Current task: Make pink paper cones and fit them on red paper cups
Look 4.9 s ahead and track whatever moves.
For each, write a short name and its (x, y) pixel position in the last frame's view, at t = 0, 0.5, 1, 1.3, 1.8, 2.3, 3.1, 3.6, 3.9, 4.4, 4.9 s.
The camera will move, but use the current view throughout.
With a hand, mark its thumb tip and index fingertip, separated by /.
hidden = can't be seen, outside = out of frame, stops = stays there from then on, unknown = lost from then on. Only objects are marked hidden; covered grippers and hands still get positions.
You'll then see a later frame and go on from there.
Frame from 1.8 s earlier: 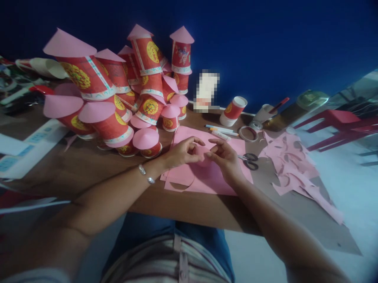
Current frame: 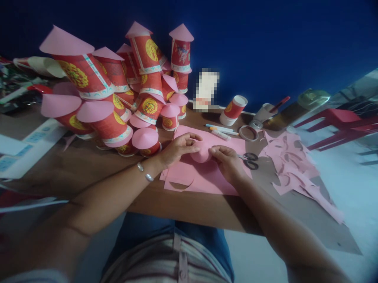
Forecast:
pink paper cone: (201, 152) (201, 151) (202, 151) (201, 152) (199, 149) (199, 148) (202, 147) (202, 150) (201, 148) (200, 145) (201, 144)
left hand: (201, 149)/(200, 140) (201, 146)/(199, 139) (201, 147)/(199, 140) (201, 149)/(200, 142) (198, 144)/(197, 138) (198, 143)/(196, 138) (199, 143)/(197, 139) (199, 143)/(197, 139) (197, 142)/(196, 138) (195, 138)/(194, 137) (195, 138)/(195, 135)
right hand: (210, 149)/(210, 155) (210, 147)/(208, 157) (203, 156)/(204, 155) (202, 156)/(204, 157) (209, 148)/(211, 155) (212, 145)/(208, 154) (206, 151)/(206, 152) (204, 154)/(207, 155) (206, 152)/(208, 155) (208, 149)/(210, 154) (209, 146)/(211, 152)

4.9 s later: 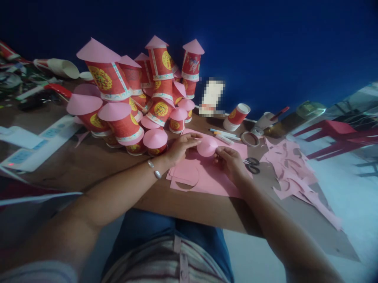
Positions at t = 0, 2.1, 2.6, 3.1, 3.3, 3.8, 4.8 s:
pink paper cone: (207, 146) (177, 136) (151, 134) (170, 126) (197, 123) (209, 135) (212, 135)
right hand: (216, 148)/(216, 154) (186, 138)/(189, 146) (158, 133)/(167, 142) (181, 129)/(187, 137) (204, 128)/(207, 134) (214, 139)/(216, 144) (218, 139)/(220, 144)

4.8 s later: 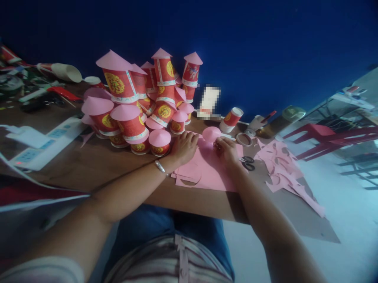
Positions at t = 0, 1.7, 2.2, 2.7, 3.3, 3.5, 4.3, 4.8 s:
pink paper cone: (211, 134) (161, 136) (167, 134) (200, 122) (220, 135) (220, 138) (224, 145) (214, 141)
pink paper sheet with round cutout: (211, 166) hidden (218, 168) (218, 166) (221, 166) stops
right hand: (217, 138)/(218, 143) (169, 135)/(175, 143) (174, 132)/(179, 140) (208, 125)/(209, 129) (226, 139)/(227, 142) (226, 142)/(227, 146) (229, 149)/(231, 152) (222, 144)/(222, 147)

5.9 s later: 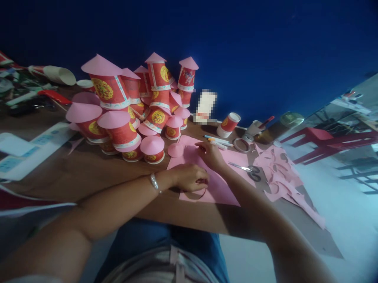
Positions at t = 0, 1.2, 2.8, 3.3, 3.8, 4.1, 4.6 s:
red paper cup: (230, 123) (231, 123) (217, 147) (238, 116) (231, 125) stops
left hand: (205, 187)/(205, 188) (207, 180)/(208, 179) (210, 161)/(205, 149) (202, 154)/(205, 144) (206, 158)/(208, 144) (209, 160)/(208, 147) (208, 160)/(207, 152)
right hand: (197, 150)/(193, 146) (230, 114)/(232, 111) (227, 142)/(223, 138) (240, 108)/(243, 104) (227, 133)/(226, 127) (203, 165)/(205, 147) (221, 151)/(217, 150)

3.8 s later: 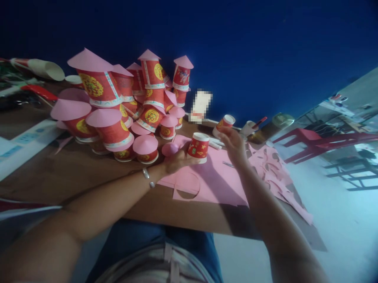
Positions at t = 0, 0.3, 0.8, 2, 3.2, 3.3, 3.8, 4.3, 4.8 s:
red paper cup: (198, 148) (196, 151) (195, 156) (198, 157) (198, 165) (198, 165) (198, 165) (198, 165) (190, 149)
white marker with teal end: (212, 139) (212, 139) (212, 139) (211, 139) (211, 144) (210, 144) (237, 139) (231, 141) (231, 147)
small blue marker cap: (202, 136) (202, 136) (202, 136) (200, 136) (197, 144) (195, 144) (194, 144) (210, 147) (207, 148)
left hand: (199, 158)/(202, 143) (202, 159)/(202, 147) (202, 160)/(201, 151) (205, 161)/(204, 155) (199, 142)/(201, 142) (200, 145)/(197, 142) (200, 145)/(198, 144) (203, 160)/(206, 148) (193, 139)/(197, 144)
right hand: (221, 132)/(220, 127) (197, 164)/(199, 147) (215, 150)/(211, 150) (223, 140)/(220, 140) (223, 145)/(223, 146) (223, 145)/(223, 146) (242, 136)/(238, 137) (233, 140)/(233, 142) (232, 141)/(232, 148)

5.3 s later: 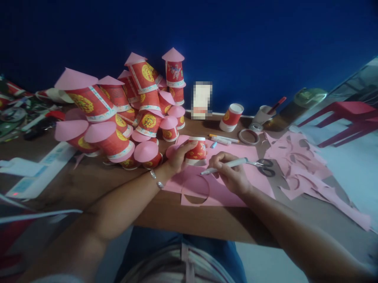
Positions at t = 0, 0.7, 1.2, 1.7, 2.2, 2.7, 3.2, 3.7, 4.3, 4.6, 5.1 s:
white marker with teal end: (225, 166) (230, 177) (226, 178) (225, 179) (224, 178) (221, 175) (223, 174) (222, 174) (221, 172) (220, 179) (219, 180)
left hand: (198, 141)/(205, 145) (200, 144)/(200, 144) stops
right hand: (215, 163)/(214, 167) (210, 170)/(215, 173) (207, 171)/(210, 174) (205, 171)/(209, 174) (204, 171)/(209, 174) (204, 168)/(208, 170) (206, 166)/(210, 169) (206, 167)/(209, 166) (208, 165)/(210, 164) (208, 170)/(206, 170) (207, 171)/(204, 172)

